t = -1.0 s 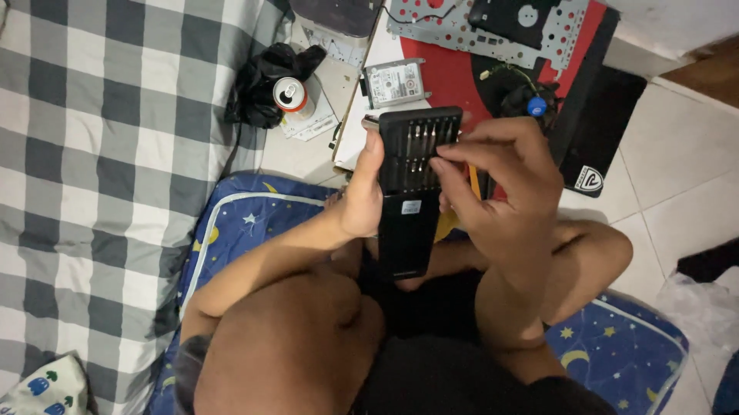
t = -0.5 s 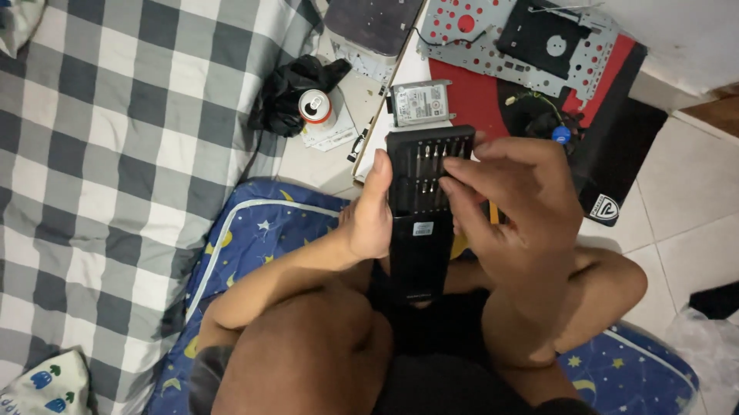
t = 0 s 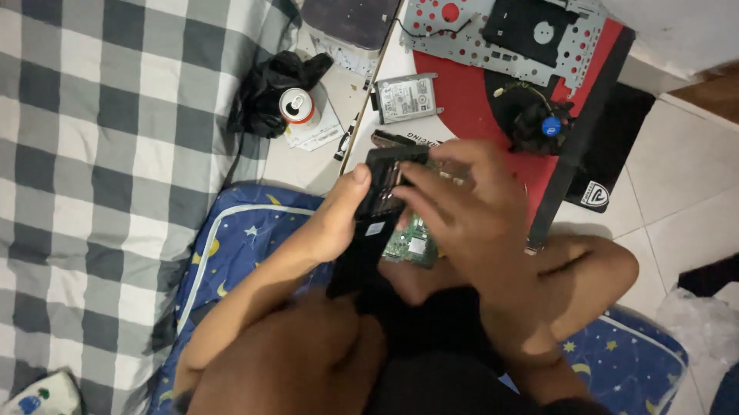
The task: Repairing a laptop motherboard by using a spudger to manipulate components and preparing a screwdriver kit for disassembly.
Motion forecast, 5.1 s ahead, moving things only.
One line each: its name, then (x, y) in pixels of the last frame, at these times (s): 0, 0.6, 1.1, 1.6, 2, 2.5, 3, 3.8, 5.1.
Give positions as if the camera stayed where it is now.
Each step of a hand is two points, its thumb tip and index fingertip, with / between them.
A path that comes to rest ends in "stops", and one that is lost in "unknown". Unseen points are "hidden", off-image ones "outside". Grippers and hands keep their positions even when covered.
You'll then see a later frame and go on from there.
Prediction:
black screwdriver kit case: (375, 221) (322, 212) (305, 204) (313, 202) (323, 198) (330, 196) (333, 195) (344, 198) (350, 197)
left hand: (361, 167)/(404, 217) (329, 170)/(355, 186) (297, 155)/(335, 191) (301, 148)/(341, 168) (315, 142)/(353, 154) (305, 139)/(349, 149) (304, 142)/(344, 148) (306, 145)/(351, 138) (315, 140)/(359, 134)
right hand: (398, 186)/(409, 168) (346, 182)/(349, 160) (330, 171)/(326, 157) (332, 156)/(327, 141) (327, 140)/(323, 126) (327, 147)/(328, 122) (324, 145)/(322, 127) (407, 102)/(403, 102) (392, 109)/(383, 113)

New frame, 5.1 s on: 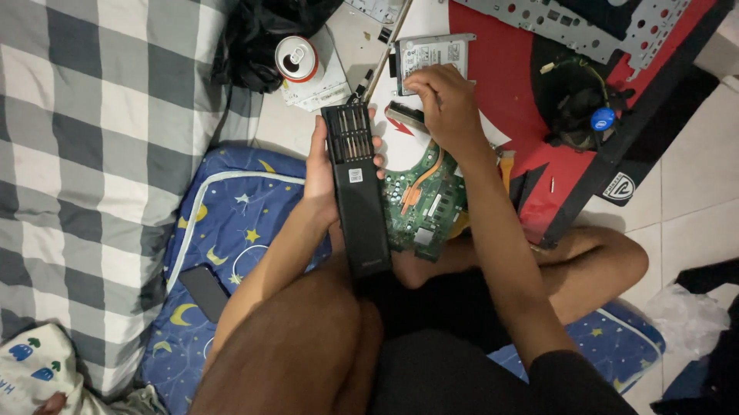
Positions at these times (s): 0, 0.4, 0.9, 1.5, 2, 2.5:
black screwdriver kit case: (358, 188) (358, 189) (358, 187) (342, 185) (384, 214) (382, 215)
small metal screwdriver bit: hidden hidden hidden hidden (460, 228) (438, 229)
left hand: (320, 117)/(374, 111) (321, 117)/(376, 111) (321, 116)/(375, 111) (283, 113)/(334, 91) (317, 121)/(366, 130) (309, 149)/(361, 133)
right hand: (417, 82)/(406, 86) (413, 87)/(404, 88) (413, 86)/(404, 90) (435, 114)/(428, 117) (473, 232)/(465, 225) (453, 238)/(447, 228)

